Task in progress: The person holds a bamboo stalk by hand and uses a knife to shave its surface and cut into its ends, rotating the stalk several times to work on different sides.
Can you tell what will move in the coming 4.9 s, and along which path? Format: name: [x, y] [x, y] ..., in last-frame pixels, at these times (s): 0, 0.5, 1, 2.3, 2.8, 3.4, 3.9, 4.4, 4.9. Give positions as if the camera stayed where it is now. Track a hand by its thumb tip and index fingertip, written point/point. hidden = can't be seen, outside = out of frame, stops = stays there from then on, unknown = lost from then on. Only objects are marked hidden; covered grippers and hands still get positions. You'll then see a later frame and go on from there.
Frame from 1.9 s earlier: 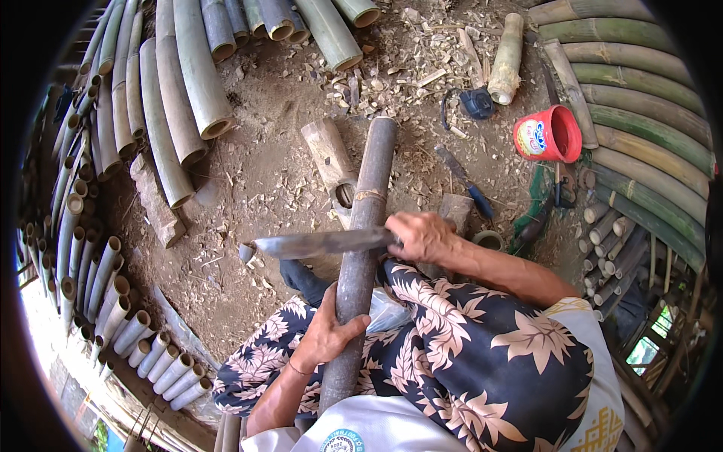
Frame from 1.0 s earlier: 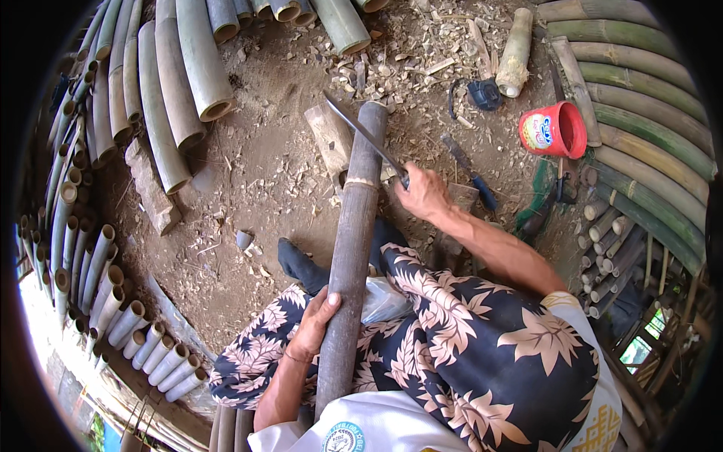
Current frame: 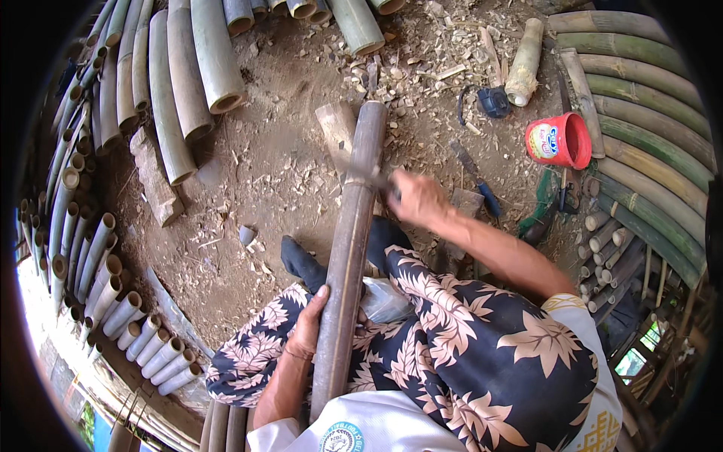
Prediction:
long machete knife: [350, 168] [345, 188] [316, 233] [319, 239] [363, 144] [369, 118] [511, 126] [407, 137] [400, 118]
dark gray-brown bamboo stalk: [347, 254] [346, 255] [349, 255] [349, 254] [347, 257] [337, 259] [406, 120] [424, 88] [427, 71]
left hand: [318, 282]/[359, 295] [319, 287]/[356, 293] [314, 284]/[357, 293] [320, 283]/[365, 294] [315, 282]/[362, 293] [315, 350]/[334, 335] [369, 220]/[374, 192] [372, 154]/[423, 170] [369, 138]/[421, 154]
right hand: [384, 203]/[395, 196] [386, 204]/[394, 198] [379, 212]/[388, 205] [389, 211]/[391, 209] [391, 200]/[397, 193] [410, 159]/[420, 158] [487, 184]/[496, 181] [455, 199]/[466, 184] [455, 190]/[468, 177]

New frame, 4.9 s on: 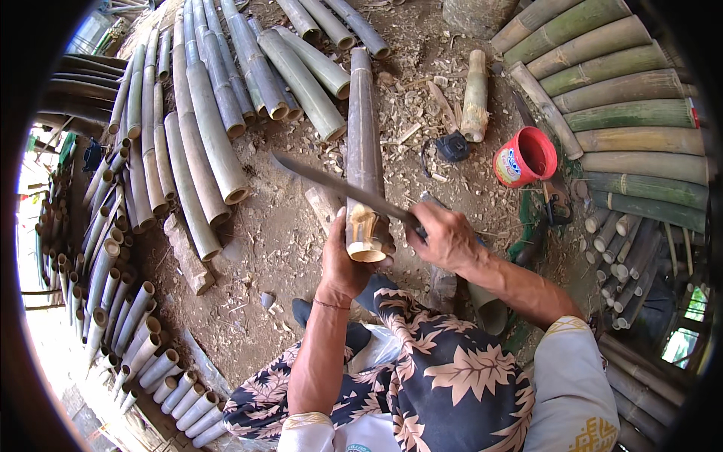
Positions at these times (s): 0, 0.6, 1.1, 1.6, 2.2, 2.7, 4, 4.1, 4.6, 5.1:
long machete knife: [348, 190] [324, 215] [358, 176] [353, 136] [324, 198] [328, 179] [319, 198] [347, 139] [318, 186] [315, 203]
dark gray-brown bamboo stalk: [364, 147] [364, 139] [362, 135] [360, 128] [356, 129] [358, 130] [356, 126] [356, 127] [349, 125] [355, 128]
left hand: [332, 210]/[375, 213] [337, 197]/[370, 198] [334, 182]/[368, 184] [332, 170]/[365, 171] [332, 165]/[367, 167] [331, 168]/[365, 172] [331, 157]/[361, 164] [332, 162]/[361, 167] [318, 165]/[352, 167] [332, 167]/[358, 168]
right hand: [407, 235]/[413, 222] [401, 216]/[410, 211] [406, 206]/[410, 199] [402, 196]/[410, 190] [396, 196]/[404, 194] [392, 203]/[397, 194] [393, 191]/[400, 186] [394, 190]/[401, 183] [382, 197]/[389, 191] [387, 191]/[394, 187]

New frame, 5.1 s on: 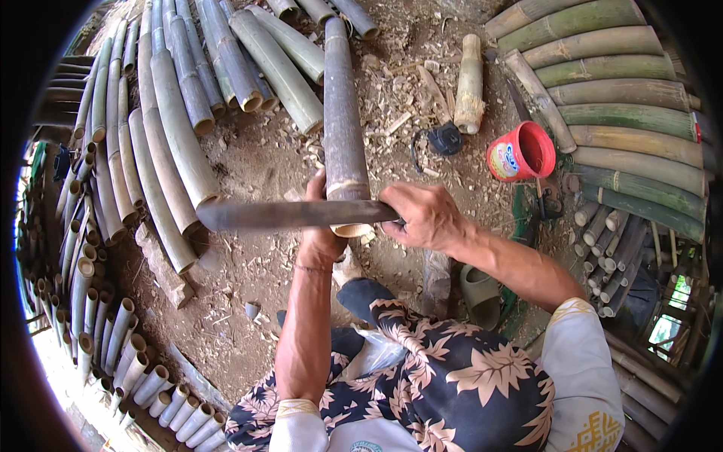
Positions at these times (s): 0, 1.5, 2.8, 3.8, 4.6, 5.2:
long machete knife: [303, 215] [436, 181] [424, 204] [363, 212] [324, 246] [333, 250]
dark gray-brown bamboo stalk: [343, 122] [204, 76] [218, 86] stops
dark blue-gray bamboo stalk: [186, 73] [186, 73] [205, 163] [243, 302] [242, 296] [246, 293]
left hand: [319, 170]/[349, 170] [218, 124]/[196, 113] [238, 255]/[213, 245] [277, 306]/[278, 271] [282, 294]/[273, 278] [280, 290]/[274, 270]
right hand: [385, 198]/[393, 194] [437, 230]/[440, 233] [425, 251]/[428, 256] [404, 256]/[408, 236] [362, 264]/[366, 248] [353, 263]/[358, 248]

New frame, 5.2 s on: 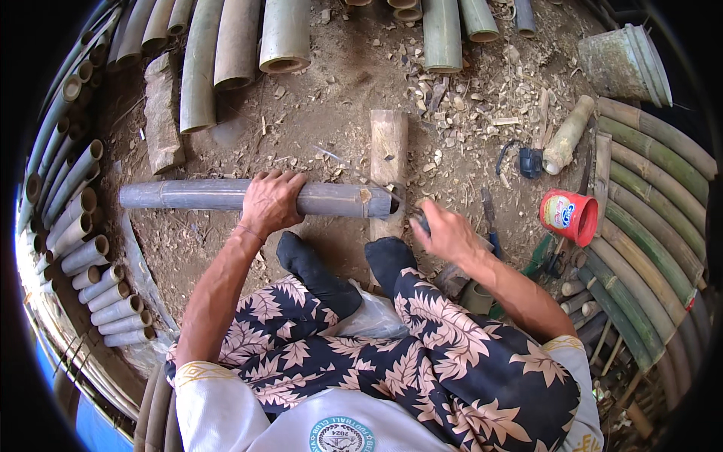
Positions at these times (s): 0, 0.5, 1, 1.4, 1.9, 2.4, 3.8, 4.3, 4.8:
long machete knife: [395, 199] [365, 169] [382, 179] [373, 176] [354, 146] [385, 182] [398, 201] [379, 176] [350, 140]
left hand: [294, 208]/[300, 183] [292, 204]/[296, 183] [294, 218]/[297, 185] [294, 217]/[294, 194] [295, 211]/[298, 188] [298, 212]/[300, 190] [287, 193]/[293, 179] [286, 214]/[294, 177] [287, 213]/[289, 189]

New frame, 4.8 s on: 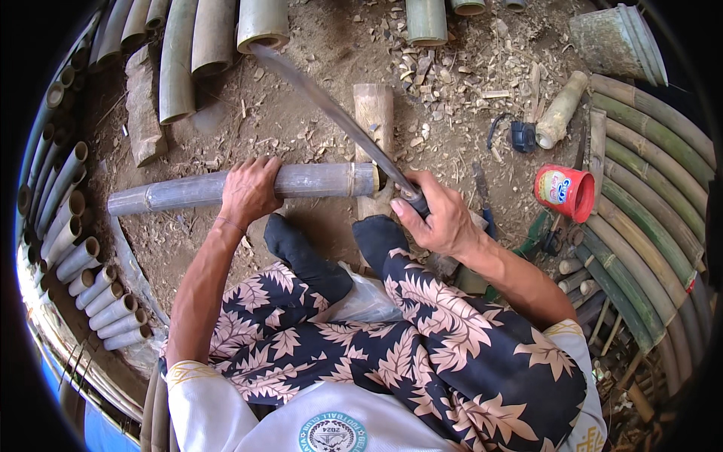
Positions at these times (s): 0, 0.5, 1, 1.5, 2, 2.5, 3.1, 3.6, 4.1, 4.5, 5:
long machete knife: [337, 113] [366, 159] [372, 155] [391, 183] [375, 159] [350, 121] [439, 152] [385, 164] [327, 249] [356, 205] [324, 228]
dark blue-gray bamboo stalk: [245, 184] [247, 184] [246, 186] [244, 177] [245, 177] [243, 183] [216, 197] [318, 302] [328, 297] [328, 296] [335, 290]
left hand: [275, 194]/[276, 169] [278, 184]/[279, 160] [275, 194]/[281, 163] [262, 191]/[269, 164] [264, 182]/[271, 160] [264, 180]/[269, 161] [195, 225]/[192, 187] [322, 379]/[281, 323] [332, 375]/[288, 321] [329, 368]/[286, 314] [333, 369]/[289, 317]
right hand: [399, 203]/[414, 190] [409, 199]/[421, 186] [413, 204]/[422, 191] [406, 207]/[418, 193] [413, 205]/[426, 194] [408, 204]/[422, 189] [462, 213]/[474, 203] [411, 220]/[424, 207] [381, 254]/[400, 243] [397, 216]/[413, 217] [377, 247]/[400, 233]

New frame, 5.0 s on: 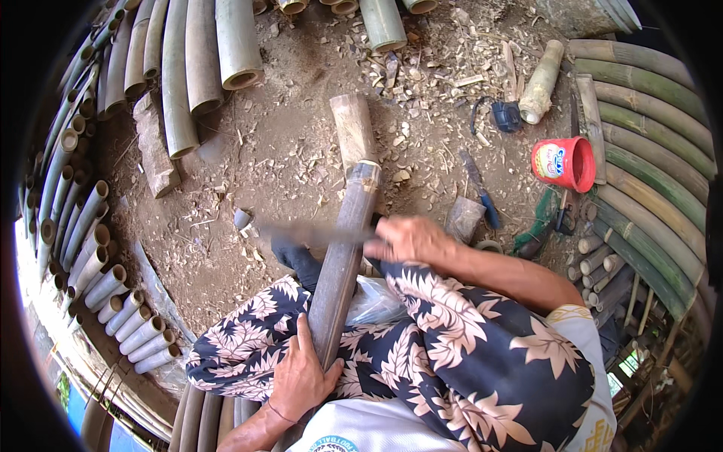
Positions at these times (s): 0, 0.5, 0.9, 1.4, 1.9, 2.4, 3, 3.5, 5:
long machete knife: [320, 234] [357, 175] [321, 230] [324, 214] [352, 158] [359, 151] [358, 153] [352, 182] [352, 173]
left hand: [339, 365]/[293, 317] [341, 365]/[297, 316] [342, 369]/[317, 323] [345, 362]/[306, 317] [340, 360]/[321, 322] [319, 356]/[326, 332] [298, 340]/[336, 340] [303, 337]/[334, 343] [316, 334]/[330, 324]
right hand: [370, 244]/[394, 230] [387, 200]/[411, 192] [385, 222]/[393, 208] [383, 229]/[393, 216] [391, 198]/[401, 194] [392, 203]/[400, 197] [392, 200]/[402, 195] [394, 204]/[403, 197] [392, 207]/[401, 202]

